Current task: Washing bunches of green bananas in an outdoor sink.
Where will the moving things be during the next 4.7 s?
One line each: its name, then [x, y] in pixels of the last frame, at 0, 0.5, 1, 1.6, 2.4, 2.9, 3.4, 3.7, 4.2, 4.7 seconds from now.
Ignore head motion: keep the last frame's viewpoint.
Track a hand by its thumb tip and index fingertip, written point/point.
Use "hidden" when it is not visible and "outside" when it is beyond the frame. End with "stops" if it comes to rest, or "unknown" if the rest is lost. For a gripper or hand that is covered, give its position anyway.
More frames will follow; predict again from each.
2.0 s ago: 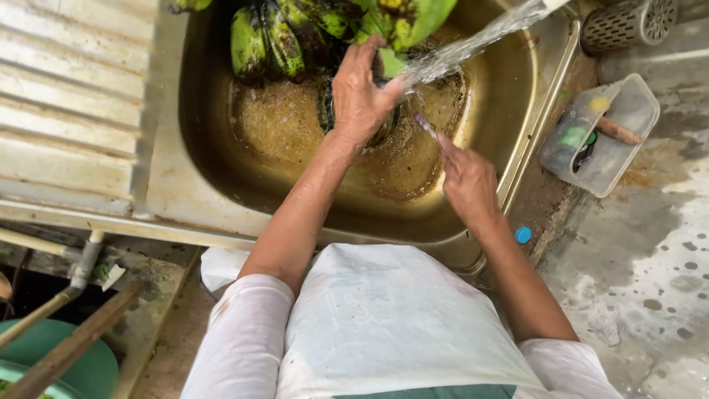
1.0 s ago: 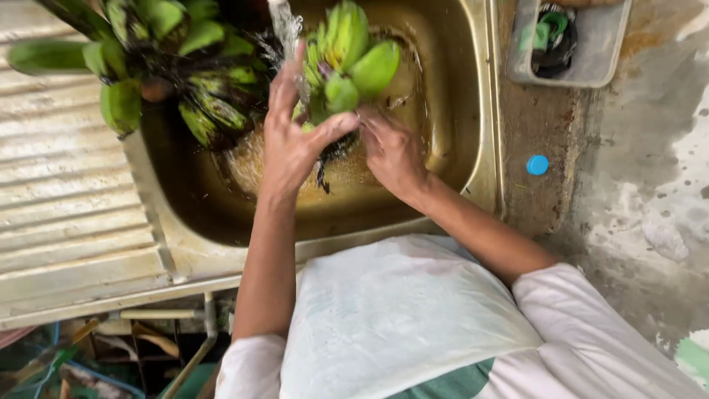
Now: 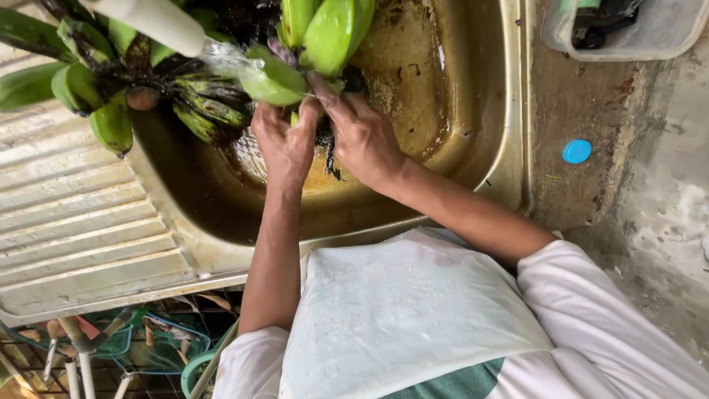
bunch of green bananas: [310, 53] [313, 61] [328, 53] [319, 65] [272, 82] [273, 83] [270, 83] [276, 85] [287, 75] [283, 87]
toothbrush: [297, 67] [335, 109] [340, 75] [376, 126] [305, 57] [283, 122] [281, 113] [309, 128] [320, 125] [341, 48]
left hand: [305, 100]/[294, 81] [311, 100]/[296, 82] [300, 88]/[290, 57] [310, 98]/[291, 60] [296, 109]/[240, 71] [248, 109]/[215, 69] [223, 95]/[185, 61] [241, 77]/[203, 52] [259, 68]/[226, 51] [249, 82]/[211, 62]
right hand: [340, 119]/[321, 83] [355, 136]/[319, 106] [383, 114]/[353, 69] [397, 156]/[388, 136] [315, 93]/[300, 57] [306, 144]/[299, 136] [313, 147]/[309, 140] [333, 146]/[330, 142] [338, 144]/[339, 146] [314, 55]/[316, 50]

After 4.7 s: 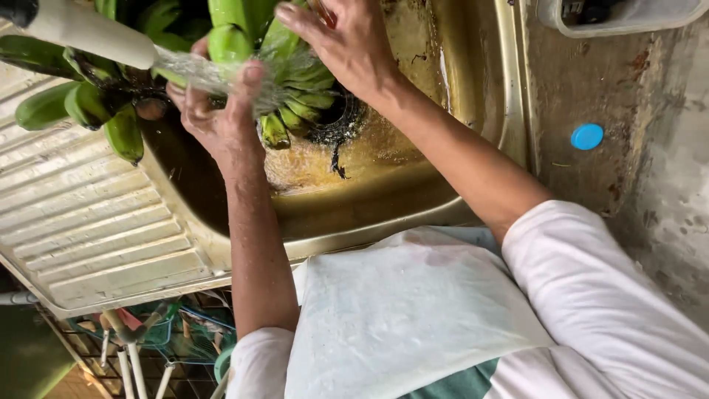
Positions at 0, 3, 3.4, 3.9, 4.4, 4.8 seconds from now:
bunch of green bananas: [266, 61] [330, 96] [328, 97] [332, 85] [340, 78] [323, 73]
toothbrush: [321, 11] hidden hidden [343, 105] [348, 105] [310, 92]
left hand: [230, 59]/[192, 40] [269, 114]/[301, 116] [281, 87]/[292, 83] [294, 90]/[302, 89] stops

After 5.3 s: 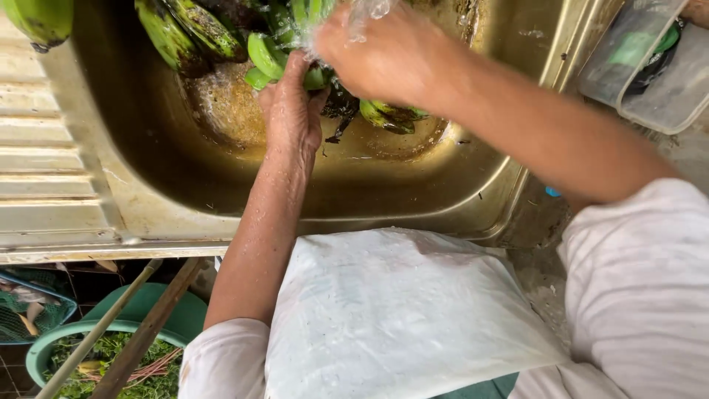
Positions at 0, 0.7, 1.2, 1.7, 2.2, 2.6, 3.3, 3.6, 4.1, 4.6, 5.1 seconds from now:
bunch of green bananas: [327, 61] [369, 54] [373, 56] [359, 66] [359, 67] [374, 72] [359, 78] [365, 76] [349, 78] [367, 86] [370, 79]
toothbrush: [342, 71] [362, 91] [397, 81] [379, 57] [355, 96] [365, 89] [399, 74] [398, 71] [376, 111] [394, 66] [375, 81]
left hand: [305, 52]/[297, 51] [305, 42]/[308, 41] [335, 34]/outside [300, 33]/[254, 17] [312, 32]/outside [322, 68]/[307, 64] [340, 41]/[311, 15] [323, 60]/[323, 50] [318, 39]/[301, 20] [358, 51]/[344, 12] [347, 48]/[338, 10]
right hand: [355, 55]/[360, 54] [377, 117]/[375, 104] [414, 120]/[406, 111] [390, 100]/[390, 106] [387, 133]/[381, 129] [380, 132]/[383, 136] [413, 104]/[411, 108] [406, 103]/[403, 112] [397, 136]/[395, 137] [409, 100]/[409, 102] [385, 109]/[387, 116]

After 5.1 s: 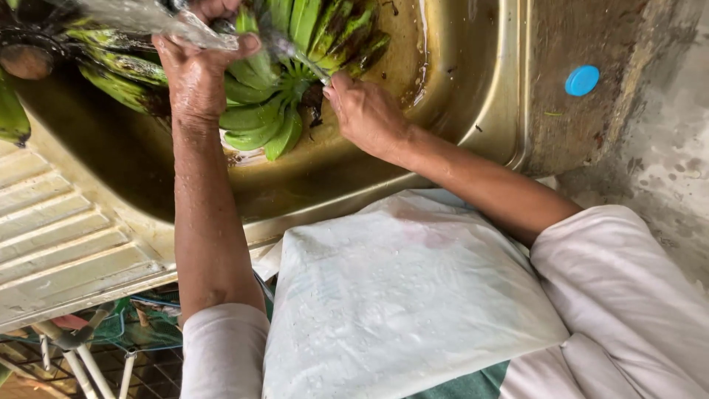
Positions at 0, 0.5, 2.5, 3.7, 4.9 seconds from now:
bunch of green bananas: [294, 69] [292, 71] [277, 89] [278, 85] [293, 88]
toothbrush: [310, 65] [320, 94] [343, 61] [399, 26] hidden
left hand: [253, 51]/[228, 18] [247, 30]/[231, 7] [276, 27]/[268, 10] [270, 29]/[270, 16] [281, 133]/[264, 123]
right hand: [333, 89]/[340, 93] [355, 107]/[353, 105] [370, 87]/[374, 92] [407, 58]/[398, 59] [261, 34]/[271, 27]

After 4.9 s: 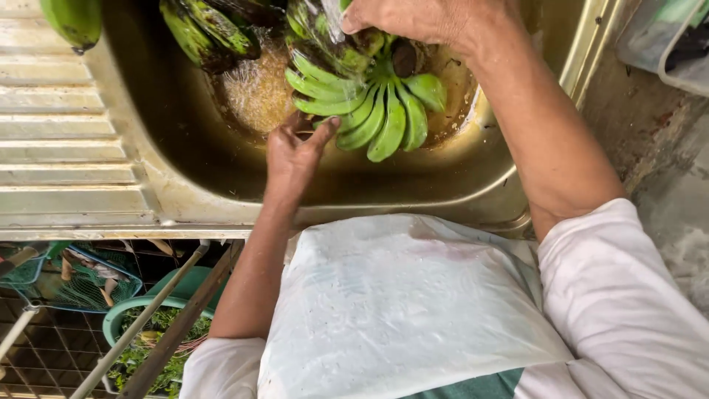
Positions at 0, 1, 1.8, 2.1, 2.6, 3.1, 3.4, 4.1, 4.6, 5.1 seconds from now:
bunch of green bananas: [363, 78] [363, 64] [362, 72] [365, 73] [351, 66] [361, 74] [370, 71] [381, 71] [366, 84] [364, 82]
toothbrush: hidden [383, 15] outside [395, 53] [348, 45] [370, 37] [382, 32] outside outside outside
left hand: [336, 116]/[316, 100] [342, 38]/outside [341, 44]/[286, 8] [335, 41]/[286, 22] [321, 33]/[300, 4] [336, 39]/[285, 21] [347, 33]/[306, 7] [330, 15]/outside [325, 31]/[342, 0] outside
right hand: [359, 17]/[367, 14] [397, 46]/[390, 51] [384, 27]/[384, 27] [412, 80]/[408, 84] [376, 67]/[374, 70] [394, 60]/[387, 65] [403, 60]/[396, 59] [399, 17]/[388, 24] [416, 23]/[404, 21] [413, 22]/[407, 20]

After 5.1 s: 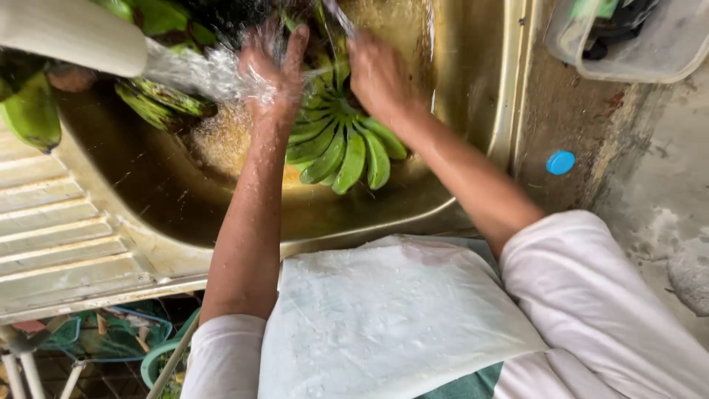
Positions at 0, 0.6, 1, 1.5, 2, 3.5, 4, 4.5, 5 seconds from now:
bunch of green bananas: [338, 109] [328, 108] [324, 116] [316, 46] [337, 71] [326, 86] [326, 75] [322, 88] [350, 72]
toothbrush: [342, 19] [344, 22] [356, 63] [278, 80] [331, 58] [371, 107] [353, 81] [359, 122] [347, 120]
left hand: [293, 38]/[255, 21] [288, 58]/[263, 24] [277, 87]/[259, 38] [216, 31]/outside [272, 36]/[259, 11] [254, 82]/[247, 35] [231, 52]/outside [297, 77]/[260, 37] [285, 29]/[250, 15]
right hand: [363, 52]/[357, 52] [348, 48]/[347, 38] [325, 116]/[340, 93] [294, 118]/[292, 93] [358, 87]/[348, 61] [400, 132]/[392, 105] [400, 105]/[387, 72] [425, 138]/[390, 102] [374, 137]/[369, 116]

